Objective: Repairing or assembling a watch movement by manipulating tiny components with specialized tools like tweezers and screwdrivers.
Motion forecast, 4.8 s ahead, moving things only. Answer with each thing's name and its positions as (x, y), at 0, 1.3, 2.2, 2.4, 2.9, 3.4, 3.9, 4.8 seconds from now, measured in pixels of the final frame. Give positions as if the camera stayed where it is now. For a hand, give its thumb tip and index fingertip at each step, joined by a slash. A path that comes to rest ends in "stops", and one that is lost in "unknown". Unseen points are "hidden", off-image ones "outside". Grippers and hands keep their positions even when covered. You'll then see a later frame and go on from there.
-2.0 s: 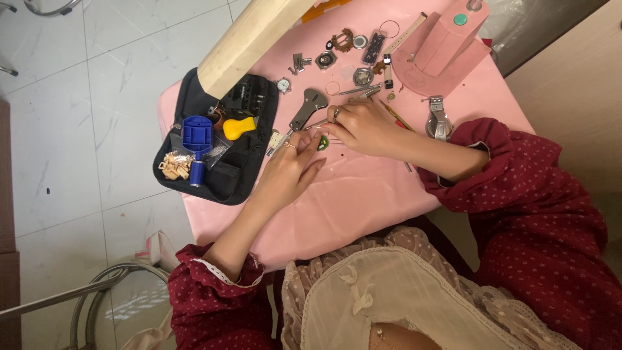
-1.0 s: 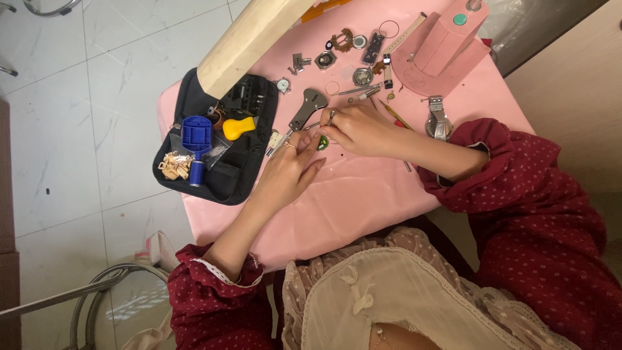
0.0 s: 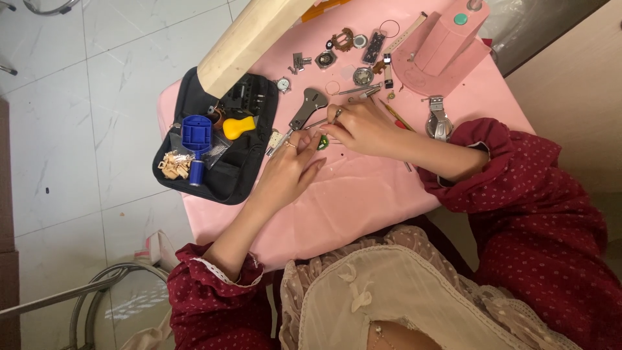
small silver precision screwdriver: (335, 118) (335, 118) (335, 120) (334, 122) (334, 124) (337, 127) (339, 123) (340, 185)
right hand: (325, 128)/(335, 123) (324, 127)/(335, 122) (323, 129)/(335, 123) (326, 129)/(333, 125) (322, 134)/(328, 127) (328, 135)/(334, 129) (329, 130)/(337, 126) (342, 191)/(354, 179)

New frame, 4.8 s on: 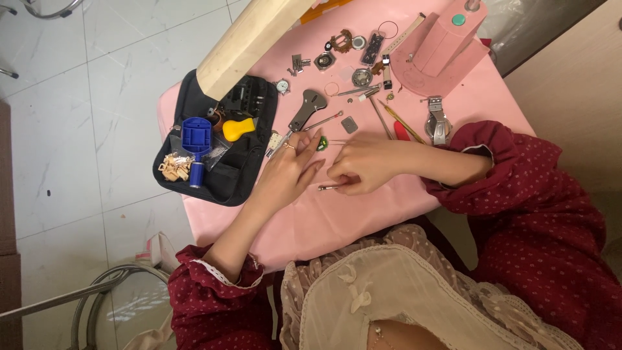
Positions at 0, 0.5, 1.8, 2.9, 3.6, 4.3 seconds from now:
metal tweezers: (340, 142) (355, 143) (351, 143) (340, 127) (342, 134) (340, 135)
right hand: (342, 191)/(353, 179) (348, 151)/(351, 137) (354, 150)/(336, 136) (342, 131)/(327, 119) (347, 136)/(348, 132) (342, 140)/(345, 134)

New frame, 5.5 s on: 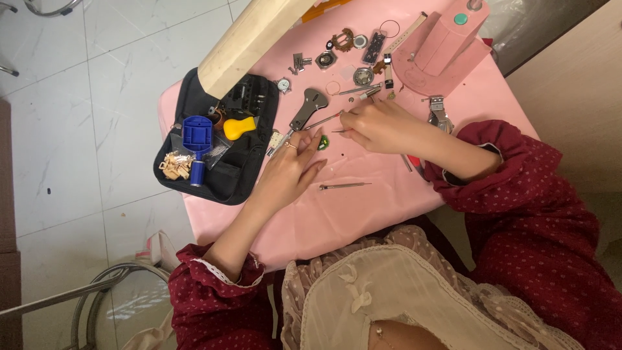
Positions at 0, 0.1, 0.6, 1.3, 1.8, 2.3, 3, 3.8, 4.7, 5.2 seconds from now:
metal tweezers: (346, 130) (346, 128) (340, 135) (340, 135) (340, 135) (338, 136) (360, 124) (343, 139) stops
right hand: (348, 133)/(353, 129) (349, 132)/(353, 127) (342, 141)/(346, 137) (340, 141)/(345, 137) (340, 141)/(344, 136) (340, 141)/(343, 137) (361, 129)/(369, 127) (348, 144)/(352, 140) stops

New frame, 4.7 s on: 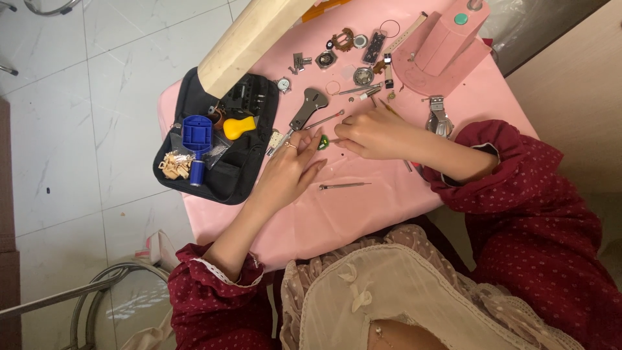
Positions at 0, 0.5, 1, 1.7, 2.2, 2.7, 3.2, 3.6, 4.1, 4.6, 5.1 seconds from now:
metal tweezers: (340, 140) (342, 137) (364, 120) (342, 139) (338, 141) (338, 140) (337, 141) (335, 145) (334, 142) stops
round green watch movement: (322, 142) (322, 142) (322, 142) (322, 142) (322, 142) (321, 142) (319, 143) (319, 146) (317, 145) (311, 144) (305, 141)
left hand: (320, 167)/(321, 137) (321, 167)/(322, 136) (320, 167)/(322, 135) (321, 167)/(322, 136) (321, 167)/(322, 137) (316, 164)/(315, 135) (316, 162)/(316, 133) (315, 162)/(314, 141) (318, 160)/(307, 143) (315, 156)/(300, 147) (313, 150)/(293, 150)
right hand: (342, 144)/(347, 140) (345, 141)/(351, 137) (367, 127)/(374, 124) (345, 144)/(350, 138) (338, 145)/(343, 139) (340, 143)/(344, 138) (339, 143)/(344, 139) (338, 146)/(344, 142) (336, 146)/(339, 135) (335, 144)/(335, 134) (332, 143)/(337, 139)

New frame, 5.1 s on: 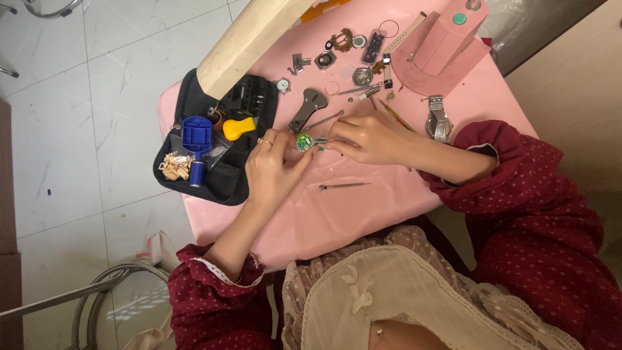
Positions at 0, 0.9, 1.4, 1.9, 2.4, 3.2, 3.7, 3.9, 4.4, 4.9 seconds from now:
round green watch movement: (304, 142) (311, 138) (311, 138) (311, 137) (309, 134) (320, 142) stops
left hand: (312, 151)/(292, 151) (314, 153)/(301, 150) (303, 150)/(298, 135) (306, 145)/(308, 137) (302, 145)/(306, 134) (311, 158)/(320, 135) stops

